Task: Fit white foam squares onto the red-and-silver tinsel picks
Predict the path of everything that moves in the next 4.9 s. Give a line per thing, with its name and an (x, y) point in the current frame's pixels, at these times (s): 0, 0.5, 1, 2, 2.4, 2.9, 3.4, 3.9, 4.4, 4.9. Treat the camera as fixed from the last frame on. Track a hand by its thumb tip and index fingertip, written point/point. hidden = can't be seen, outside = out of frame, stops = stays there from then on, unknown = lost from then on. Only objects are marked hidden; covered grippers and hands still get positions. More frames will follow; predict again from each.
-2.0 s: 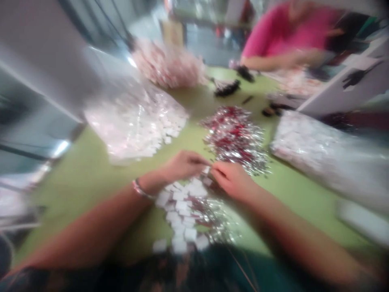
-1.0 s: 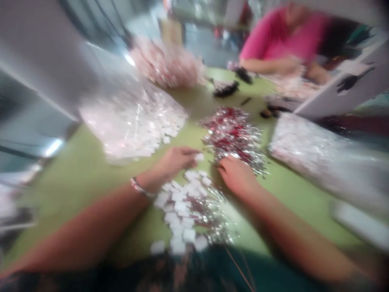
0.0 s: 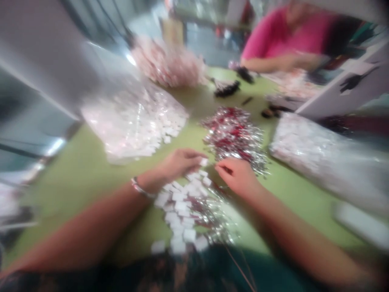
white foam square: (204, 162) (204, 169) (206, 171) hidden hidden hidden hidden hidden hidden hidden
red-and-silver tinsel pick: (216, 166) (211, 172) (212, 171) hidden hidden hidden hidden hidden hidden hidden
white foam square: hidden hidden hidden hidden (173, 142) (192, 153) (200, 155) (203, 163) (203, 168) (199, 176)
red-and-silver tinsel pick: hidden hidden hidden hidden hidden hidden (219, 162) (215, 166) (210, 167) (207, 180)
left hand: (204, 160)/(205, 161) (205, 165)/(206, 168) (204, 167)/(208, 171) (171, 140)/(168, 143) (172, 143)/(174, 144) (194, 150)/(194, 147) (199, 155)/(201, 152) (201, 162)/(204, 159) (204, 167)/(205, 167) (165, 145)/(155, 151)
right hand: (218, 167)/(216, 172) (212, 173)/(212, 180) (213, 173)/(213, 180) (210, 178)/(208, 186) (226, 157)/(225, 159) (227, 161)/(225, 161) (220, 165)/(216, 168) (219, 169)/(215, 176) (211, 169)/(209, 175) (206, 180)/(207, 186)

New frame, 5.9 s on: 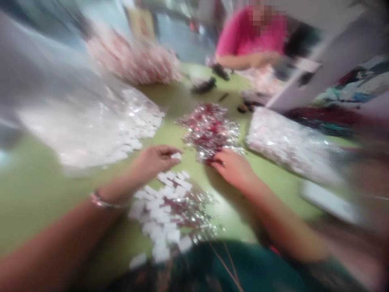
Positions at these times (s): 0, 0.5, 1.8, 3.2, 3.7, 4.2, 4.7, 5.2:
white foam square: (176, 156) (181, 160) (189, 172) hidden hidden hidden hidden hidden
red-and-silver tinsel pick: (211, 161) (206, 163) (203, 168) hidden hidden hidden hidden hidden
red-and-silver tinsel pick: hidden hidden hidden (252, 167) (256, 153) hidden hidden hidden
white foam square: hidden hidden hidden hidden hidden (136, 145) (156, 149) (182, 163)
left hand: (181, 160)/(178, 154) (186, 166)/(185, 156) (193, 179)/(198, 172) (198, 193)/(203, 179) (201, 204)/(204, 199) (136, 139)/(136, 147) (156, 150)/(157, 149) (184, 167)/(185, 160)
right hand: (216, 161)/(215, 163) (208, 165)/(208, 169) (209, 168)/(206, 173) (257, 170)/(258, 176) (261, 155)/(260, 155) (196, 174)/(192, 172) (209, 175)/(209, 176) (205, 171)/(205, 175)

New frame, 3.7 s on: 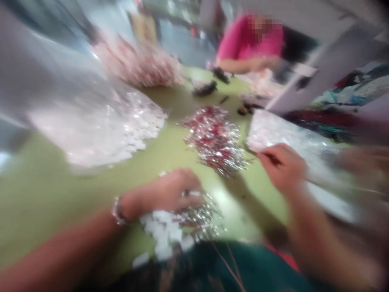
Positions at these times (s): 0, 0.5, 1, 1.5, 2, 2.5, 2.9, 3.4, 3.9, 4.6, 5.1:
white foam square: hidden (139, 146) (158, 150) (184, 163) (186, 166) (188, 169) (187, 172) (190, 168) (185, 184) hidden hidden
red-and-silver tinsel pick: hidden hidden (207, 168) (201, 166) (202, 168) (199, 170) (195, 177) (199, 172) (193, 188) hidden hidden
white foam square: hidden hidden hidden hidden hidden hidden hidden hidden hidden (146, 140) (185, 159)
left hand: (203, 202)/(206, 198) (140, 140)/(139, 148) (159, 151)/(159, 150) (186, 168)/(187, 161) (188, 169)/(190, 165) (190, 173)/(190, 169) (189, 176)/(191, 174) (181, 159)/(182, 154) (162, 121)/(152, 111) (162, 138)/(165, 139) (185, 159)/(186, 160)
right hand: (260, 155)/(259, 155) (197, 174)/(194, 173) (209, 175)/(209, 176) (206, 171)/(206, 175) (207, 170)/(204, 174) (203, 172)/(203, 178) (196, 177)/(200, 184) (198, 171)/(200, 177) (193, 189)/(196, 192) (217, 160)/(216, 165) (210, 166)/(209, 171)

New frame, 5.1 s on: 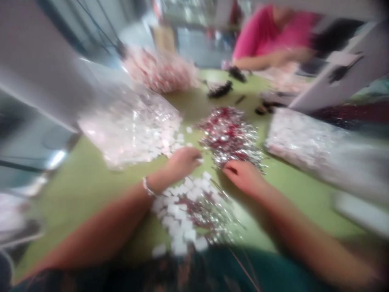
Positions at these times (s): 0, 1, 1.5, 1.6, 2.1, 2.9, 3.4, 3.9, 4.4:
white foam square: (200, 161) (208, 170) (212, 165) (210, 171) hidden hidden hidden hidden hidden
red-and-silver tinsel pick: (223, 168) (217, 175) (219, 170) (218, 175) hidden hidden hidden hidden hidden
white foam square: hidden hidden hidden hidden (190, 149) (204, 161) (206, 163) (211, 171) (210, 175)
red-and-silver tinsel pick: hidden hidden hidden hidden (224, 165) (219, 166) (216, 172) (219, 176) (217, 180)
left hand: (200, 160)/(201, 161) (206, 169)/(209, 168) (206, 160)/(211, 156) (195, 149)/(201, 143) (190, 151)/(196, 147) (204, 161)/(206, 156) (206, 164)/(206, 160) (210, 172)/(212, 170) (210, 176)/(209, 174)
right hand: (225, 169)/(224, 174) (219, 177)/(221, 187) (216, 172)/(218, 181) (216, 176)/(217, 184) (227, 166)/(227, 168) (221, 169)/(221, 174) (218, 176)/(225, 186) (214, 177)/(222, 185) (213, 179)/(223, 187)

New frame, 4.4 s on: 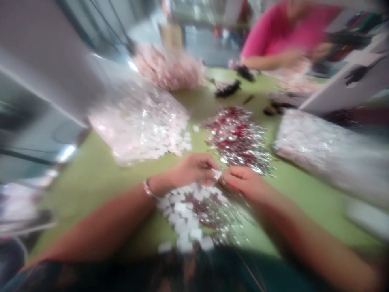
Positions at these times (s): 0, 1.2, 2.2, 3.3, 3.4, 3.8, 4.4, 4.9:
white foam square: hidden (184, 153) (214, 170) hidden hidden hidden hidden hidden
red-and-silver tinsel pick: hidden (235, 167) (224, 170) hidden hidden hidden hidden hidden
white foam square: hidden hidden hidden (191, 148) (190, 147) (199, 150) (202, 154) (210, 163)
red-and-silver tinsel pick: hidden hidden hidden hidden hidden (225, 169) (234, 168) (227, 166)
left hand: (218, 175)/(216, 174) (183, 155)/(183, 159) (213, 169)/(214, 168) (187, 148)/(187, 150) (189, 146)/(190, 145) (201, 155)/(202, 148) (202, 158)/(204, 153) (211, 166)/(211, 160)
right hand: (221, 179)/(230, 188) (238, 169)/(235, 172) (228, 171)/(227, 177) (232, 168)/(231, 172) (232, 168)/(231, 172) (229, 169)/(227, 172) (236, 170)/(234, 173) (231, 170)/(231, 173)

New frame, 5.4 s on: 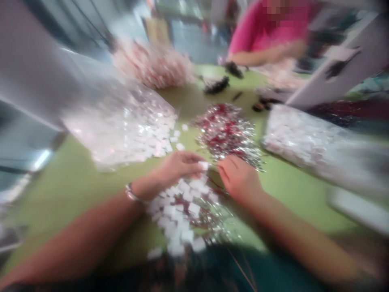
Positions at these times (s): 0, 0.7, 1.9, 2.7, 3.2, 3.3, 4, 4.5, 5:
white foam square: (180, 147) (180, 147) (180, 146) (201, 165) (206, 170) (206, 170) (203, 173) hidden hidden
white foam square: hidden hidden hidden hidden hidden hidden hidden (192, 162) (200, 162)
red-and-silver tinsel pick: hidden hidden hidden hidden hidden hidden (216, 164) (215, 167) (210, 172)
left hand: (203, 168)/(204, 164) (204, 169)/(204, 167) (178, 148)/(184, 147) (200, 169)/(204, 162) (205, 173)/(206, 168) (206, 173)/(207, 169) (177, 146)/(181, 146) (195, 154)/(194, 155) (198, 159)/(201, 156)
right hand: (222, 165)/(220, 173) (220, 169)/(219, 176) (215, 172)/(214, 177) (217, 167)/(216, 170) (215, 170)/(216, 175) (213, 171)/(213, 175) (219, 165)/(217, 168) (216, 170)/(215, 173) (213, 174)/(212, 182)

